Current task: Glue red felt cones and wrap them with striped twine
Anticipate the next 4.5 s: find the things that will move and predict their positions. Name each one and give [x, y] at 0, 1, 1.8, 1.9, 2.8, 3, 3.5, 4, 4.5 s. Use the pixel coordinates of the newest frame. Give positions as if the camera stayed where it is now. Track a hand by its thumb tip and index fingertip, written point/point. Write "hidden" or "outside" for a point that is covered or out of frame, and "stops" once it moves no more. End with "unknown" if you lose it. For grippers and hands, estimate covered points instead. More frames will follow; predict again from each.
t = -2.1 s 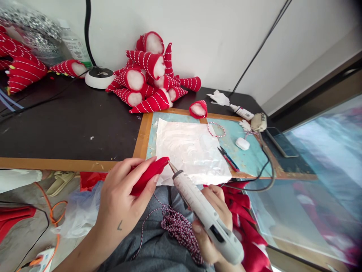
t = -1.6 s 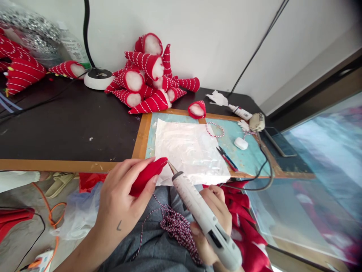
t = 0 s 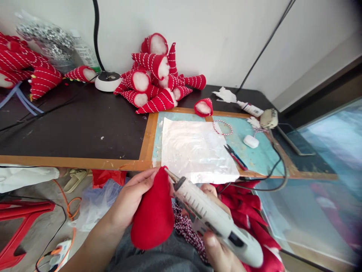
white hot glue gun: hidden [200, 157] [194, 151] stops
red felt cone: [154, 214] [153, 211] [171, 248] [194, 256] [218, 215] [192, 217] [186, 207] [183, 200] [183, 199]
red and white striped twine: [186, 228] [186, 228] [216, 245] [180, 223] [184, 227] [177, 223] [203, 246] [185, 232] [183, 229]
left hand: [160, 174]/[164, 172] [156, 173]/[163, 180] [155, 211]/[155, 205] [147, 194]/[144, 198] [139, 190]/[141, 193] [153, 195]/[153, 205] [175, 188]/[172, 188] [174, 179]/[168, 180] [176, 178]/[170, 181]

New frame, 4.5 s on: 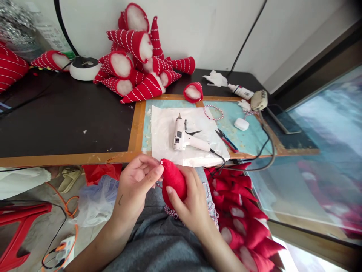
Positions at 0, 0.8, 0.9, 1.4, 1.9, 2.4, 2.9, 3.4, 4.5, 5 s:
red felt cone: [174, 184] [174, 181] [173, 181] [177, 200] [190, 200] [188, 207] [185, 208] [185, 209] [184, 214] [181, 208]
red and white striped twine: [173, 212] [173, 211] [173, 211] [197, 232] [190, 228] [173, 211] [170, 207] [170, 205] [170, 212] [199, 233]
left hand: [163, 164]/[158, 168] [159, 158]/[158, 158] [161, 157]/[157, 156] [168, 173]/[166, 169] [171, 179]/[173, 178] [173, 173]/[173, 173] [177, 168]/[177, 168] [179, 171]/[177, 171] [177, 190]/[177, 177] [159, 178]/[163, 165]
right hand: [167, 186]/[172, 168] [168, 186]/[175, 168] [168, 186]/[175, 168] [181, 190]/[179, 177] [186, 194]/[186, 181] [191, 187]/[185, 182] [186, 191]/[179, 185] [183, 190]/[178, 187] [180, 194]/[174, 190] [176, 202]/[181, 189]

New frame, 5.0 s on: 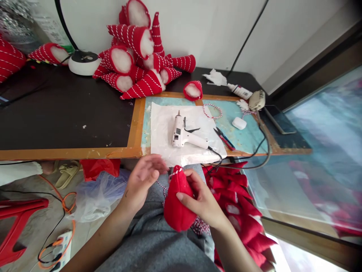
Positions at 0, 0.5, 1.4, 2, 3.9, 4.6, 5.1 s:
red felt cone: [179, 201] [182, 202] [182, 183] [183, 180] [355, 205] [197, 167] [186, 176]
red and white striped twine: [195, 224] [198, 231] [181, 213] [183, 215] hidden [174, 205] [171, 198]
left hand: [158, 172]/[162, 160] [147, 166]/[146, 182] [158, 167]/[157, 174] [172, 171]/[166, 174] unknown
right hand: [174, 195]/[179, 183] [184, 191]/[180, 180] [176, 178]/[174, 164] [178, 170]/[179, 161] unknown

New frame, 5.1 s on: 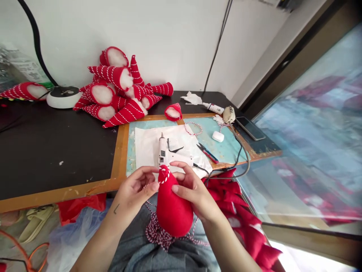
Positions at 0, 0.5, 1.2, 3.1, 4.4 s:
red felt cone: [173, 204] [174, 213] [165, 200] [175, 224] [162, 198]
red and white striped twine: [159, 233] [154, 229] [159, 233] [148, 239] [156, 239]
left hand: [159, 179]/[160, 173] [158, 190]/[161, 178] [156, 183]/[154, 177] [161, 201]/[169, 195] [156, 191]/[154, 185]
right hand: [172, 187]/[171, 166] [176, 190]/[165, 167] [161, 200]/[168, 185] [179, 198]/[162, 209] [167, 217]/[170, 179]

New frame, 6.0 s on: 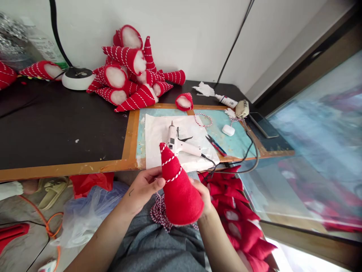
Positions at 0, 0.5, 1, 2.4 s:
red felt cone: [180, 189] [180, 184] [185, 193] [171, 178]
left hand: [166, 178]/[173, 173] [153, 171]/[153, 179] [171, 184]/[174, 176] [168, 177]/[167, 172]

